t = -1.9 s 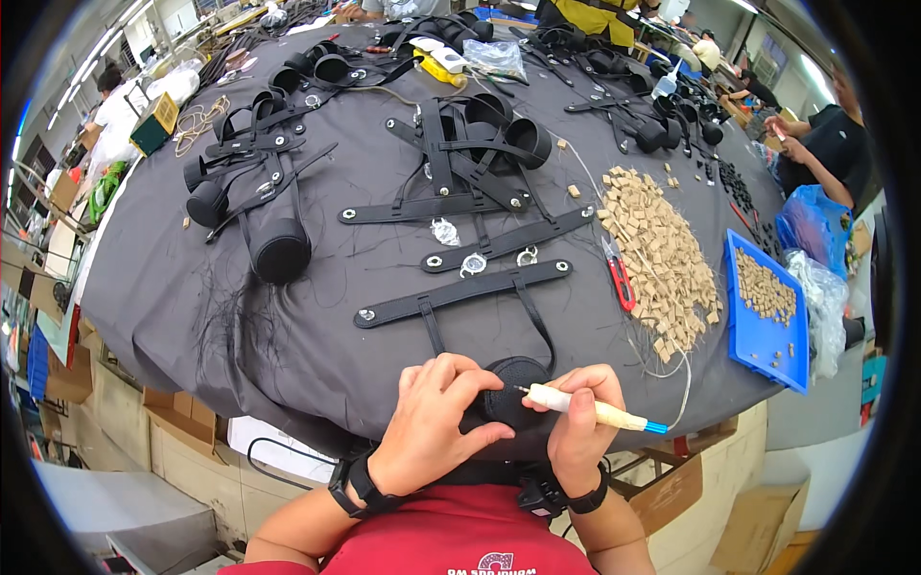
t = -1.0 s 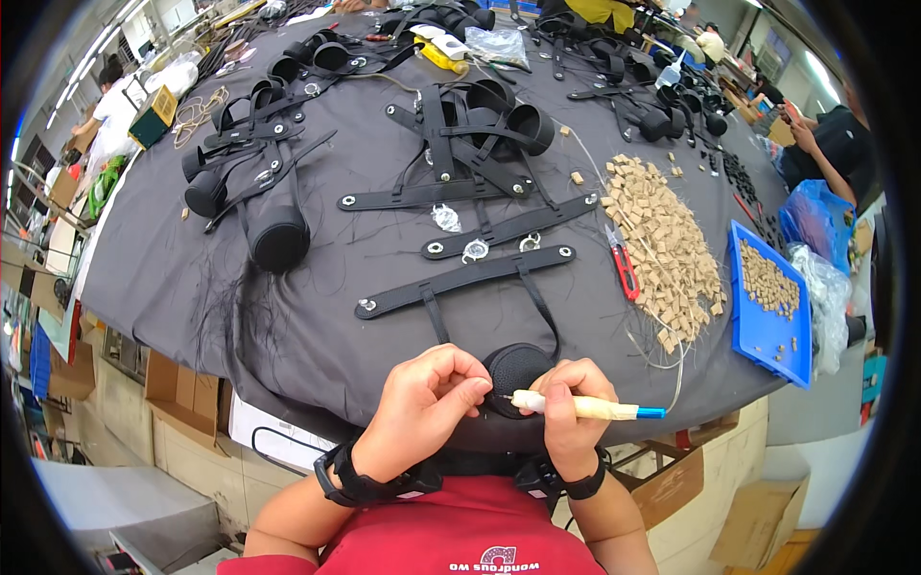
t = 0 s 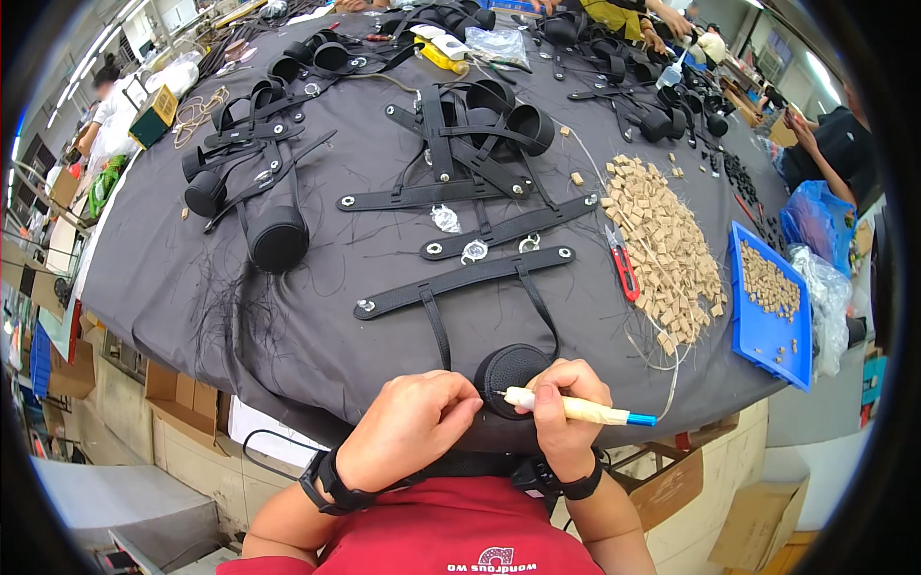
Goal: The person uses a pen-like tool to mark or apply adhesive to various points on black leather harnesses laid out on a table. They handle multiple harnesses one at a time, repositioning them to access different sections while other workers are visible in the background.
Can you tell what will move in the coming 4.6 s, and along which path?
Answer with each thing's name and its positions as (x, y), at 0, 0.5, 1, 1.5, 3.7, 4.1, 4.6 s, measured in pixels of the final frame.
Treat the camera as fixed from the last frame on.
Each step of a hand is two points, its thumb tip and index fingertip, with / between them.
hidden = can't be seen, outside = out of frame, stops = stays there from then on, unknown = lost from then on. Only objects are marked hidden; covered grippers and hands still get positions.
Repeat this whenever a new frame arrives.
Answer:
corded cream pen tool with blue end: (578, 408) (576, 411) (577, 410) (584, 406) (633, 385) (737, 415) (590, 318)
black leather cup harness: (482, 309) (482, 309) (481, 310) (484, 310) (491, 309) (543, 335) (460, 359)
left hand: (479, 405)/(469, 399) (484, 407)/(473, 401) (472, 404)/(467, 403) (441, 373)/(441, 358) (465, 398)/(466, 373) (500, 298)/(466, 302) (472, 284)/(461, 276)
right hand: (536, 382)/(541, 390) (525, 383)/(536, 390) (525, 383)/(537, 390) (543, 380)/(547, 387) (630, 357)/(614, 372) (744, 449)/(728, 346) (547, 300)/(540, 294)

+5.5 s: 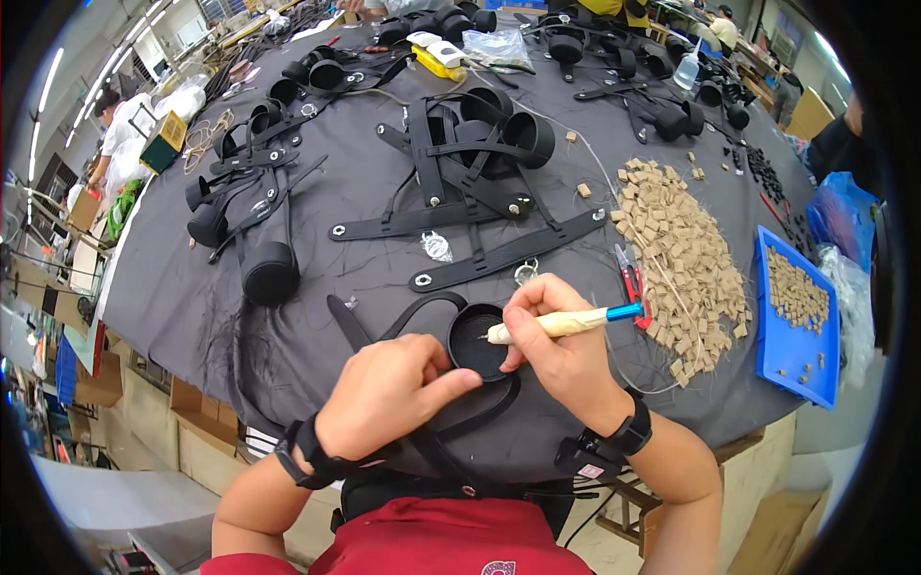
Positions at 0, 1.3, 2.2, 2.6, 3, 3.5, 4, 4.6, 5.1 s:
corded cream pen tool with blue end: (564, 323) (545, 332) (532, 352) (526, 352) (524, 351) (522, 351) (526, 350) (523, 353) (536, 347)
black leather cup harness: (463, 377) (460, 386) (451, 392) stops
left hand: (458, 379)/(436, 366) (445, 324)/(442, 326) (450, 305)/(453, 317) (450, 305)/(452, 317) (451, 306)/(453, 318) (450, 306)/(452, 320) (449, 305)/(453, 318) (448, 304)/(453, 318) (409, 277)/(423, 297)
right hand: (504, 313)/(509, 318) (481, 336)/(501, 330) (495, 353)/(500, 333) (493, 355)/(495, 330) (491, 357)/(494, 329) (489, 358)/(491, 328) (491, 357)/(492, 330) (490, 359)/(492, 333) (505, 344)/(506, 328)

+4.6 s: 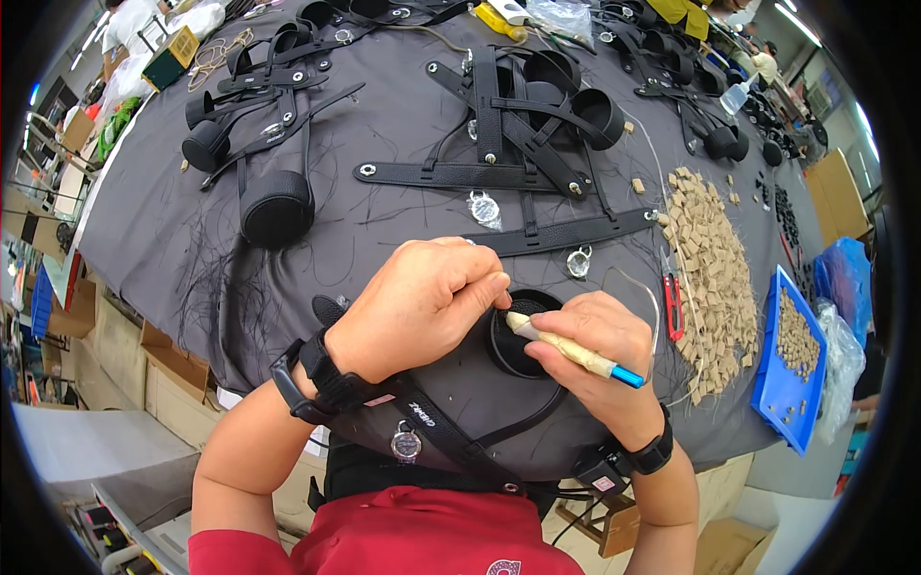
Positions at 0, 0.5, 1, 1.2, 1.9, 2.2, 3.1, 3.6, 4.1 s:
corded cream pen tool with blue end: (573, 349) (589, 345) (759, 296) (804, 339) (794, 352) (787, 330) (750, 301) (734, 317) (643, 343)
black leather cup harness: (485, 382) (483, 380) (481, 383) (496, 360) (697, 125) stops
black leather cup harness: (528, 109) (528, 109) (528, 109) (528, 109) (528, 109) (491, 99) (544, 269) (531, 294) (536, 306)
left hand: (502, 280)/(500, 296) (466, 242)/(472, 267) (420, 349)/(423, 292) (515, 292)/(486, 274) (599, 148)/(598, 118) (544, 101)/(557, 69) (525, 235)/(556, 178) (448, 319)/(435, 298) (476, 324)/(486, 301)
right hand: (533, 350)/(543, 322) (554, 336)/(560, 319) (782, 289)/(761, 280) (822, 342)/(808, 327) (809, 342)/(796, 332) (797, 313)/(787, 306) (752, 272)/(741, 267) (737, 312)/(713, 276) (613, 319)/(607, 332)

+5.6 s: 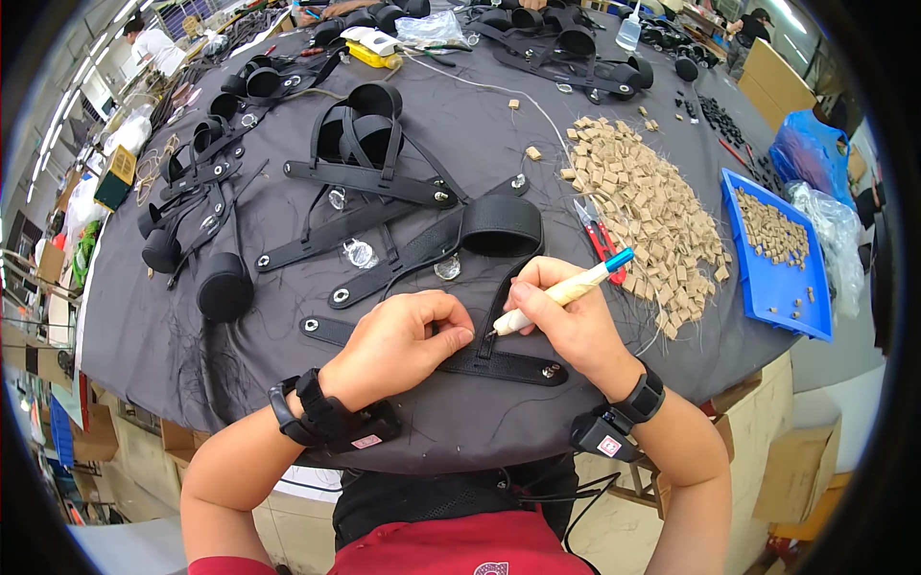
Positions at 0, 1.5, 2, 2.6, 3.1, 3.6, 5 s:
corded cream pen tool with blue end: (563, 292) (584, 265) (584, 299) (584, 300) (688, 287) (602, 429) (597, 400)
black leather cup harness: (472, 309) (470, 314) (481, 313) (481, 315) (484, 311) (492, 312) (495, 303)
left hand: (464, 336)/(460, 336) (503, 352)/(495, 347) (484, 350)/(483, 344) (495, 339)/(488, 337) (512, 348)/(508, 340) (516, 331)/(512, 324) (519, 328)/(521, 326)
right hand: (509, 287)/(514, 303) (571, 238)/(541, 279) (530, 316)/(534, 324) (535, 314)/(537, 327) (681, 266)/(658, 290) (553, 410)/(571, 399) (550, 373)/(562, 369)

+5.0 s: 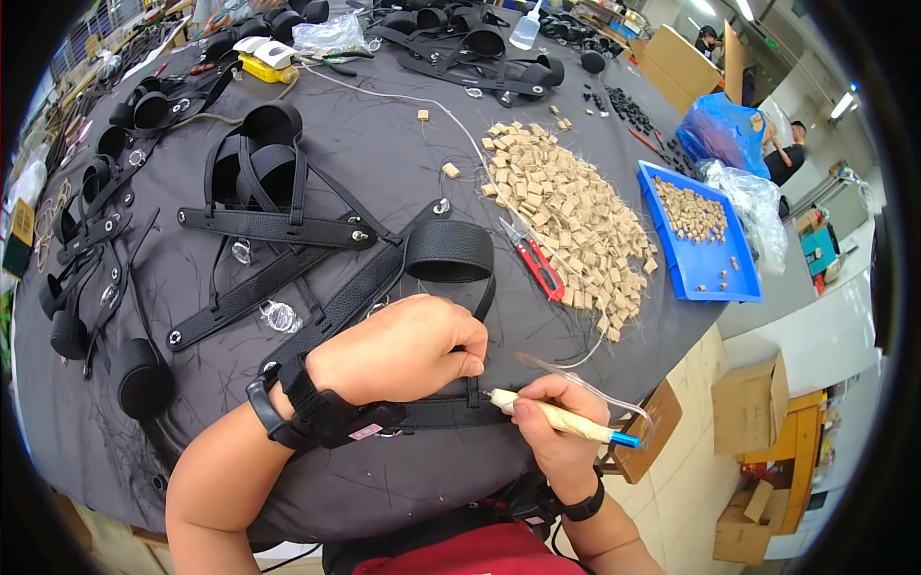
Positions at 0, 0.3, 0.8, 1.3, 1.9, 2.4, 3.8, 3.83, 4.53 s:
corded cream pen tool with blue end: (563, 418) (562, 420) (560, 421) (558, 420) (558, 421) (561, 420) (467, 332) (461, 327) (463, 355)
black leather cup harness: (439, 345) (438, 347) (436, 345) (437, 347) (436, 346) (434, 347) (410, 350) stops
left hand: (470, 367)/(470, 363) (467, 365)/(470, 363) (471, 369)/(470, 362) (471, 368)/(468, 361) (469, 369)/(468, 359) (470, 360)/(470, 353) (356, 403)/(335, 385) (358, 403)/(338, 387) (340, 396)/(334, 395)
right hand: (509, 402)/(519, 395) (506, 402)/(521, 395) (505, 401)/(520, 396) (505, 401)/(519, 396) (504, 401)/(519, 395) (505, 402)/(520, 396) (424, 318)/(421, 336) (404, 316)/(404, 332) (408, 346)/(412, 355)

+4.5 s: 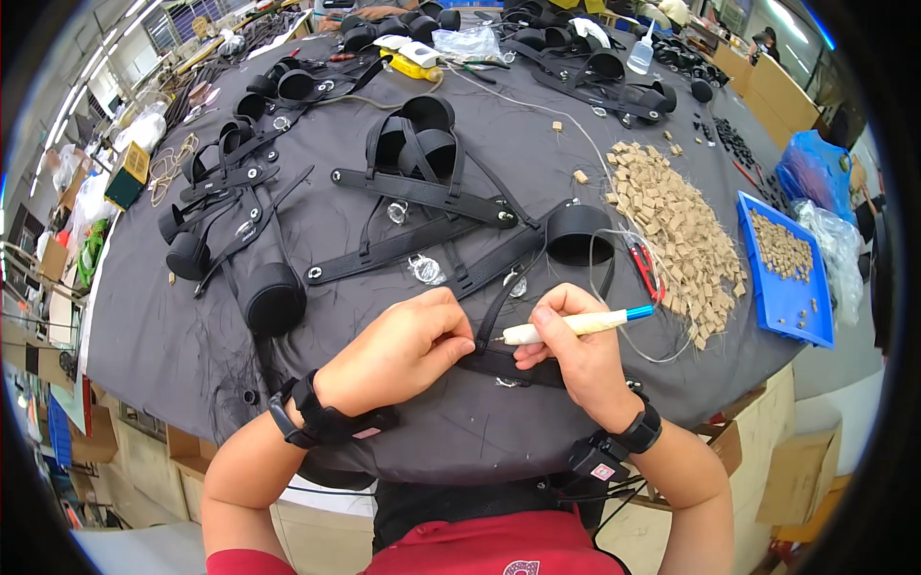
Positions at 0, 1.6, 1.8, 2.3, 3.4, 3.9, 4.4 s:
corded cream pen tool with blue end: (577, 325) (574, 334) (574, 334) (579, 329) (771, 388) (764, 363) (636, 215)
black leather cup harness: (535, 316) (528, 314) (528, 313) (526, 312) (574, 281) (525, 320) (540, 323)
left hand: (464, 345)/(459, 344) (490, 321)/(488, 320) (489, 321)/(487, 320) (467, 278)/(469, 279) (495, 253)/(488, 248) (437, 334)/(438, 313) (525, 319)/(516, 294)
right hand: (535, 308)/(534, 319) (525, 325)/(533, 327) (524, 325)/(533, 327) (539, 316)/(543, 321) (787, 362)/(770, 377) (768, 332)/(744, 345) (618, 195)/(611, 215)

